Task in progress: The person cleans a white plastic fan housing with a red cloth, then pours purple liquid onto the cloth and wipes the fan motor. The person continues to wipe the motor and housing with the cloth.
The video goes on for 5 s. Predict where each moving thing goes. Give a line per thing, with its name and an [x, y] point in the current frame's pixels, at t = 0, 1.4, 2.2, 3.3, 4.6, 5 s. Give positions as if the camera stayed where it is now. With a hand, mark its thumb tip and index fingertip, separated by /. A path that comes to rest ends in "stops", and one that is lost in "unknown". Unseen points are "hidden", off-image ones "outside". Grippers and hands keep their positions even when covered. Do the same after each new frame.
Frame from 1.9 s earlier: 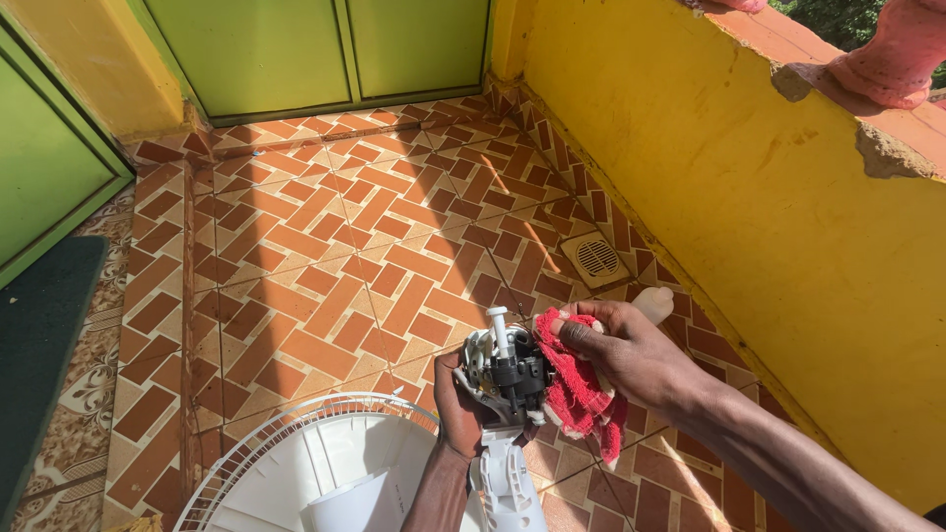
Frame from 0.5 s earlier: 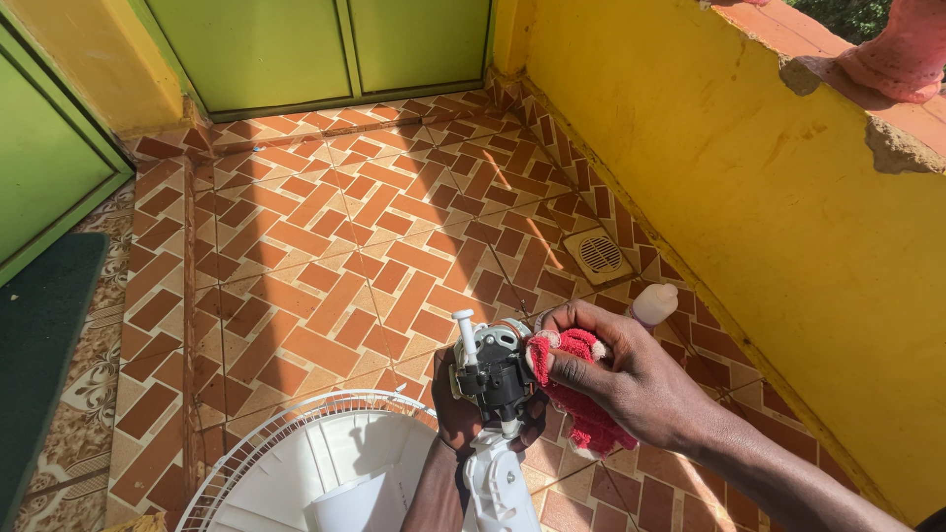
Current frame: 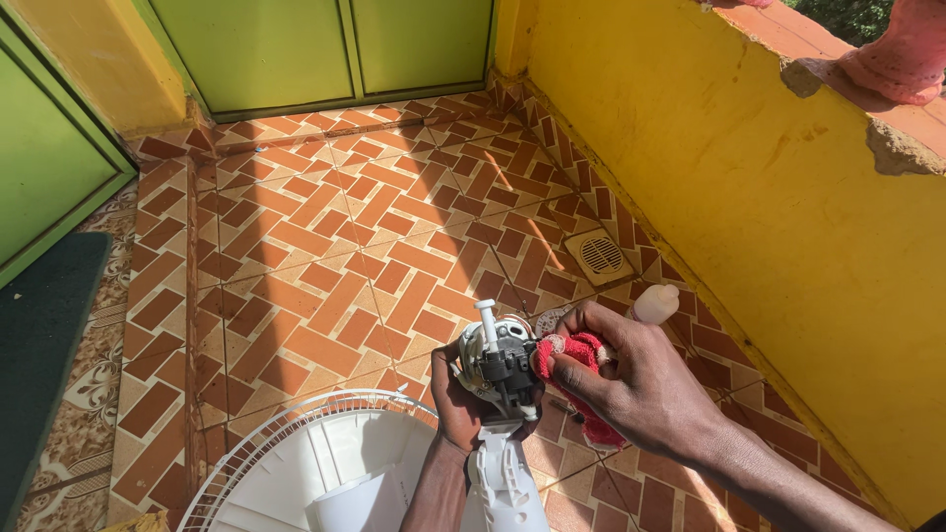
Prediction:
red and white cloth: [578, 377] [627, 414] [608, 365] [607, 379] [598, 373] [607, 378]
left hand: [441, 349]/[467, 340] [448, 346]/[488, 344] [448, 342]/[488, 338] [453, 344]/[497, 345] [449, 342]/[493, 343] [446, 338]/[488, 333]
right hand: [549, 351]/[559, 344] [577, 376]/[587, 357] [578, 321]/[588, 312] [569, 340]/[590, 349] [571, 331]/[589, 338] [574, 334]/[584, 335]

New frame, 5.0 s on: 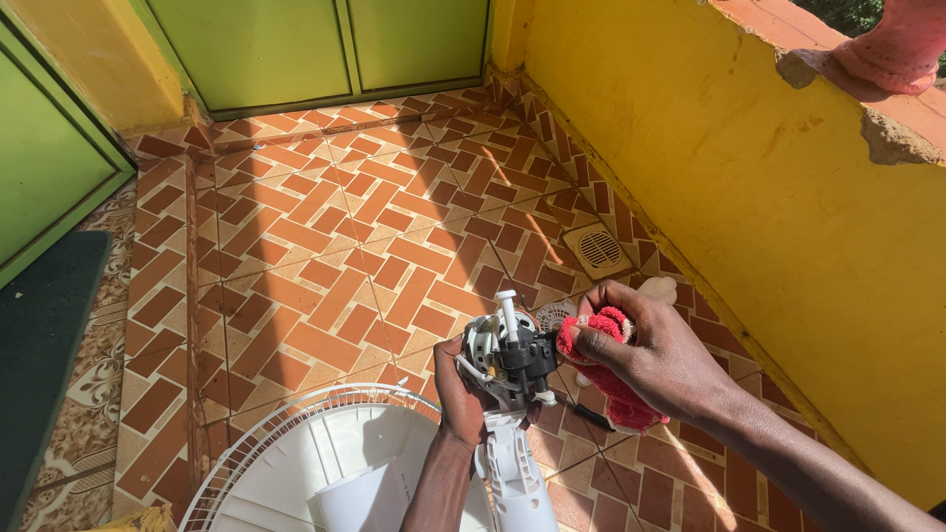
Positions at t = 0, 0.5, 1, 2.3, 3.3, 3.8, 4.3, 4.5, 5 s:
red and white cloth: [608, 371] [612, 392] [587, 412] [582, 433] [564, 324] [563, 332] stops
fan motor on white stand: [506, 369] [502, 364] [510, 361] [516, 370] [524, 374] [530, 378] stops
left hand: [448, 334]/[489, 329] [445, 332]/[481, 326] [454, 333]/[490, 326] [458, 342]/[490, 337] [467, 342]/[517, 339] [479, 335]/[535, 340] [477, 343]/[511, 340] [476, 341]/[511, 338] [477, 337]/[521, 348]
right hand: [575, 328]/[584, 329] [576, 361]/[589, 351] [579, 351]/[566, 358] [569, 380]/[556, 382] [547, 333]/[523, 307] [549, 341]/[522, 314] [559, 338]/[536, 309] [549, 336]/[552, 325] [553, 333]/[556, 324]

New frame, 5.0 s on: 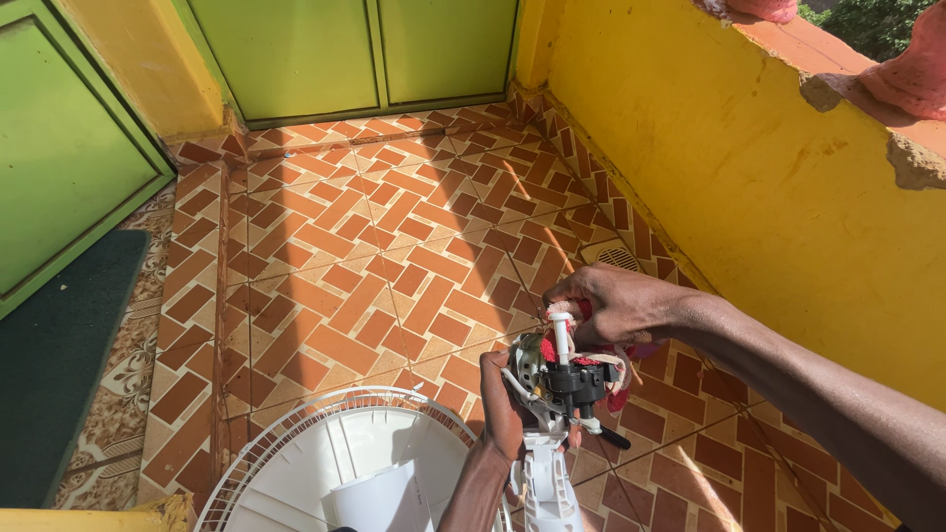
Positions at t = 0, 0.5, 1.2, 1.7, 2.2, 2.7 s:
red and white cloth: [584, 352] [597, 352] [657, 340] [662, 300] [597, 318] [594, 328]
left hand: [500, 348]/[542, 360] [505, 355]/[550, 368] [514, 356]/[548, 361] [523, 354]/[527, 356] [537, 355]/[539, 365] [543, 357]/[562, 369]
right hand: [577, 346]/[580, 338] [592, 351]/[583, 345] [617, 306]/[637, 299] [693, 231]/[680, 247] [581, 358]/[587, 345] [575, 371]/[571, 343]

